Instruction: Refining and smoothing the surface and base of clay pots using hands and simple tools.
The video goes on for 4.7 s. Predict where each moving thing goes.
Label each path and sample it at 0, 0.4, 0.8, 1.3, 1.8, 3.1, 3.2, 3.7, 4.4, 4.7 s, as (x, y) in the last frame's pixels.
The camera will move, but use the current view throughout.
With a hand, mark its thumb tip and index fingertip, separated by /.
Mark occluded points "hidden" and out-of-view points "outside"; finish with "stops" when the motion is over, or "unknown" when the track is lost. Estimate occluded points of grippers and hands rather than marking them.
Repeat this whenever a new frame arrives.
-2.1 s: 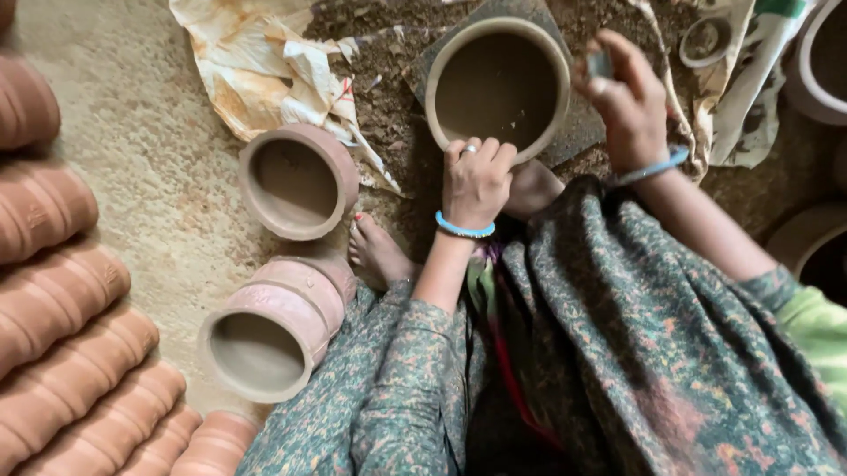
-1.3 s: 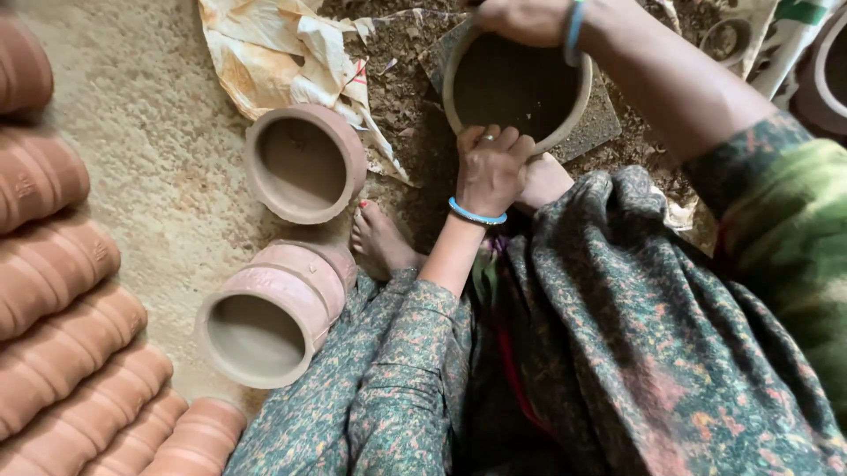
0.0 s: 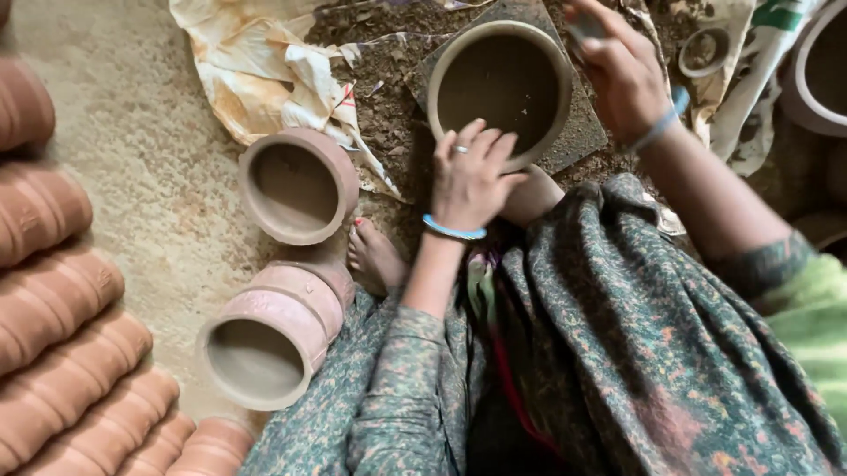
shallow clay pot: (499, 95) (511, 89) (529, 98) (510, 93) (508, 98) (505, 93) (502, 93) (515, 91) (508, 94) (504, 85)
metal ring scraper: (582, 29) (509, 49) (463, 61) (587, 100) (597, 27) (512, 12) (512, 9) (590, 120) (475, 18) (584, 69)
left hand: (526, 172)/(515, 142) (508, 160)/(510, 161) (515, 167)/(509, 164) (527, 153)/(522, 162) (504, 176)/(500, 129) (524, 168)/(495, 160) (523, 164)/(494, 158) (538, 147)/(531, 155) (514, 158)/(507, 159) (523, 149)/(515, 152)
right hand: (597, 45)/(568, 8) (470, 28)/(460, 21) (472, 88)/(442, 71) (581, 123)/(584, 70) (581, 56)/(595, 1) (508, 38)/outside (506, 43)/outside (578, 141)/(596, 87) (478, 51)/(457, 10) (563, 88)/(570, 46)

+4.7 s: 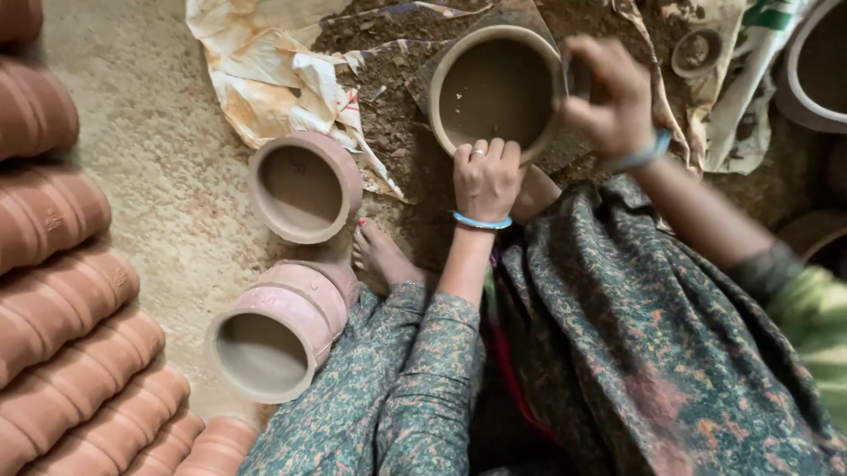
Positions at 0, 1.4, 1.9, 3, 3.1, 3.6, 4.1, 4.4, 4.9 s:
shallow clay pot: (498, 95) (486, 104) (483, 102) (488, 113) (493, 115) (493, 108) (482, 106) (490, 94) (491, 82)
metal ring scraper: (574, 77) (414, 102) (450, 66) (432, 69) (437, 70) (553, 68) (435, 70) (433, 35) (544, 9)
left hand: (518, 156)/(510, 160) (500, 167)/(487, 165) (504, 164)/(486, 162) (483, 189)/(477, 151) (472, 184)/(468, 164) (497, 175)/(483, 169) (490, 172)/(478, 154) (489, 169)/(482, 163) (505, 152)/(492, 149)
right hand: (555, 97)/(560, 55) (427, 112)/(384, 83) (455, 91)/(419, 45) (451, 84)/(412, 36) (452, 89)/(415, 54) (541, 100)/(532, 40) (443, 102)/(402, 50) (449, 72)/(427, 44) (534, 49)/outside

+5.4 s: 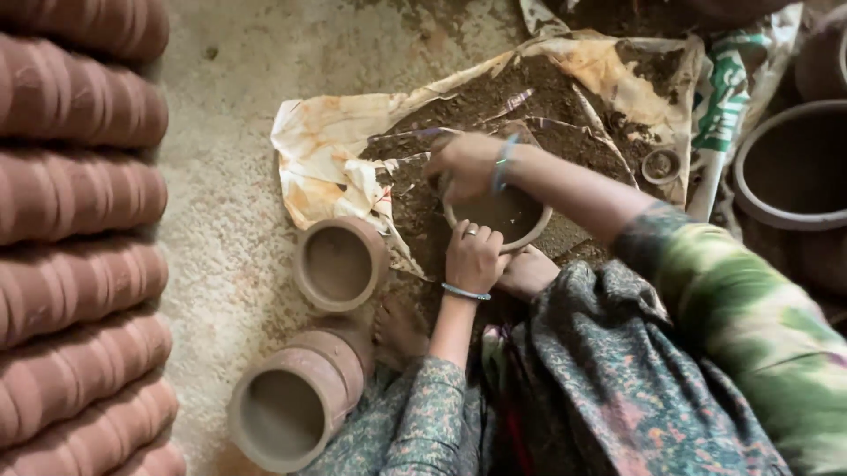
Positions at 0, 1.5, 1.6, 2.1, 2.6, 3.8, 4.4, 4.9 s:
shallow clay pot: (498, 204) (504, 196) (505, 195) (476, 180) (493, 187) (502, 209) (492, 219) (481, 254)
metal ring scraper: (442, 180) (468, 162) (496, 148) (539, 176) (442, 153) (514, 228) (513, 234) (516, 249)
left hand: (514, 251)/(496, 246) (505, 248)/(497, 241) (505, 248)/(497, 241) (497, 227)/(494, 225) (500, 239)/(492, 236) (517, 253)/(510, 221) (522, 261)/(501, 222) (458, 241)/(468, 247)
right hand: (449, 195)/(422, 169) (479, 183)/(446, 144) (504, 174)/(472, 128) (536, 205)/(527, 152) (450, 180)/(431, 157) (507, 251)/(503, 193) (517, 260)/(501, 206) (509, 273)/(500, 216)

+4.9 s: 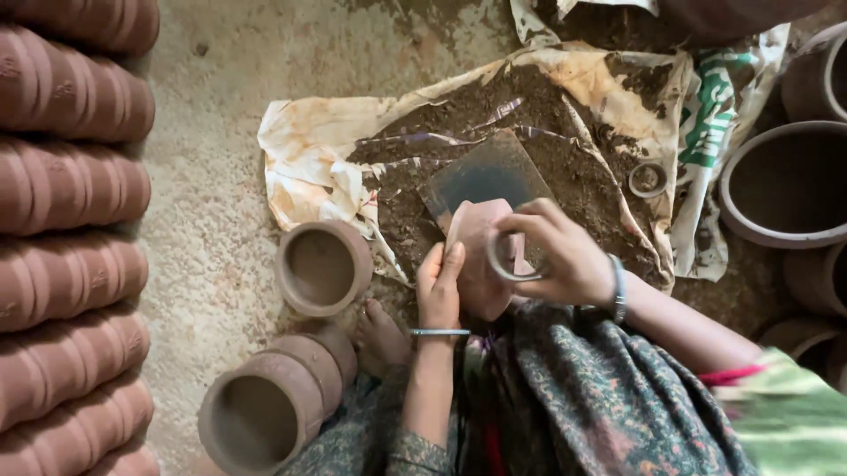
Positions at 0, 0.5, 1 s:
metal ring scraper: (517, 253) (488, 259) (557, 266)
left hand: (459, 244)/(469, 250) (444, 243)/(457, 248) (437, 240)/(445, 232)
right hand: (510, 277)/(503, 219) (484, 283)/(471, 230) (545, 287)/(541, 241)

